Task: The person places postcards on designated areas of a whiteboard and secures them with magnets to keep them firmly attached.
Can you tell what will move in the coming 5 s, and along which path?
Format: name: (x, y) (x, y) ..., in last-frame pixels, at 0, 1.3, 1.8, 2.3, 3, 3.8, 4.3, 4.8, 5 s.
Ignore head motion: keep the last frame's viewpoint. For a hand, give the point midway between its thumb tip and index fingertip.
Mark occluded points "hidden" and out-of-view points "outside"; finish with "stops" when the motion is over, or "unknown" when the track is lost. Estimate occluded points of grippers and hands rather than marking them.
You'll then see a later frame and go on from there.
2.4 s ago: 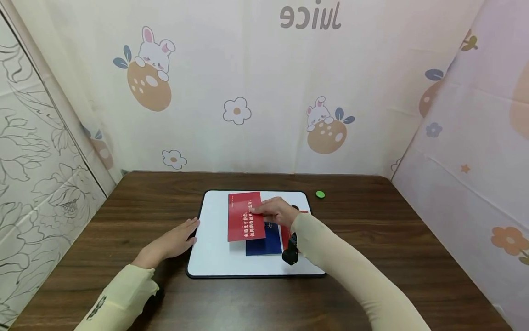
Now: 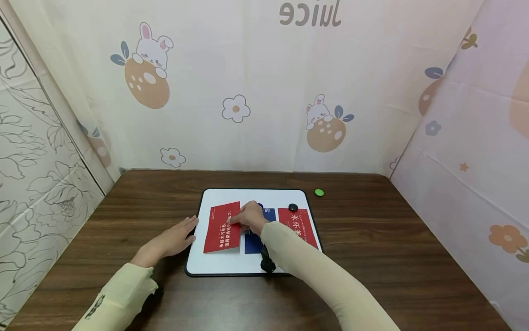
right hand: (241, 219) (242, 221) (242, 221) (242, 222) (242, 221) (246, 220) (257, 211) (276, 201) (284, 197)

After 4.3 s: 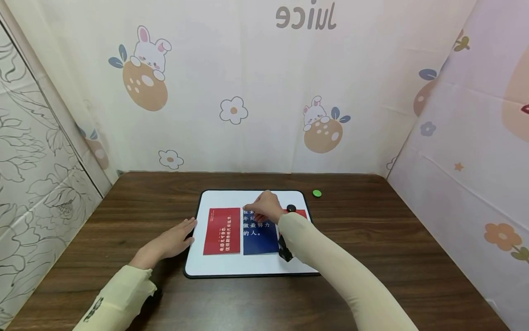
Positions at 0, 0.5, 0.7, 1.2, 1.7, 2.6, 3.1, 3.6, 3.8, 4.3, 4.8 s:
right hand: (255, 212) (273, 201) (282, 198) (307, 186) (324, 182) (333, 185) (334, 189) stops

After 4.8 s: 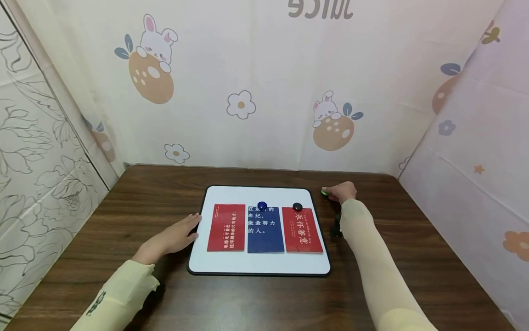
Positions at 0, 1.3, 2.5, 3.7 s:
green round magnet: (324, 192) (323, 192) (301, 191) (270, 197)
right hand: (339, 189) (335, 189) (311, 188) (279, 194)

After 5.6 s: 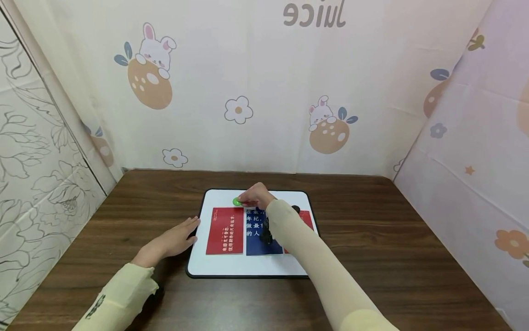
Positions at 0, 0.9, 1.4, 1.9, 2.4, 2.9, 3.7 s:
green round magnet: (237, 201) (229, 206) stops
right hand: (245, 199) (237, 202) stops

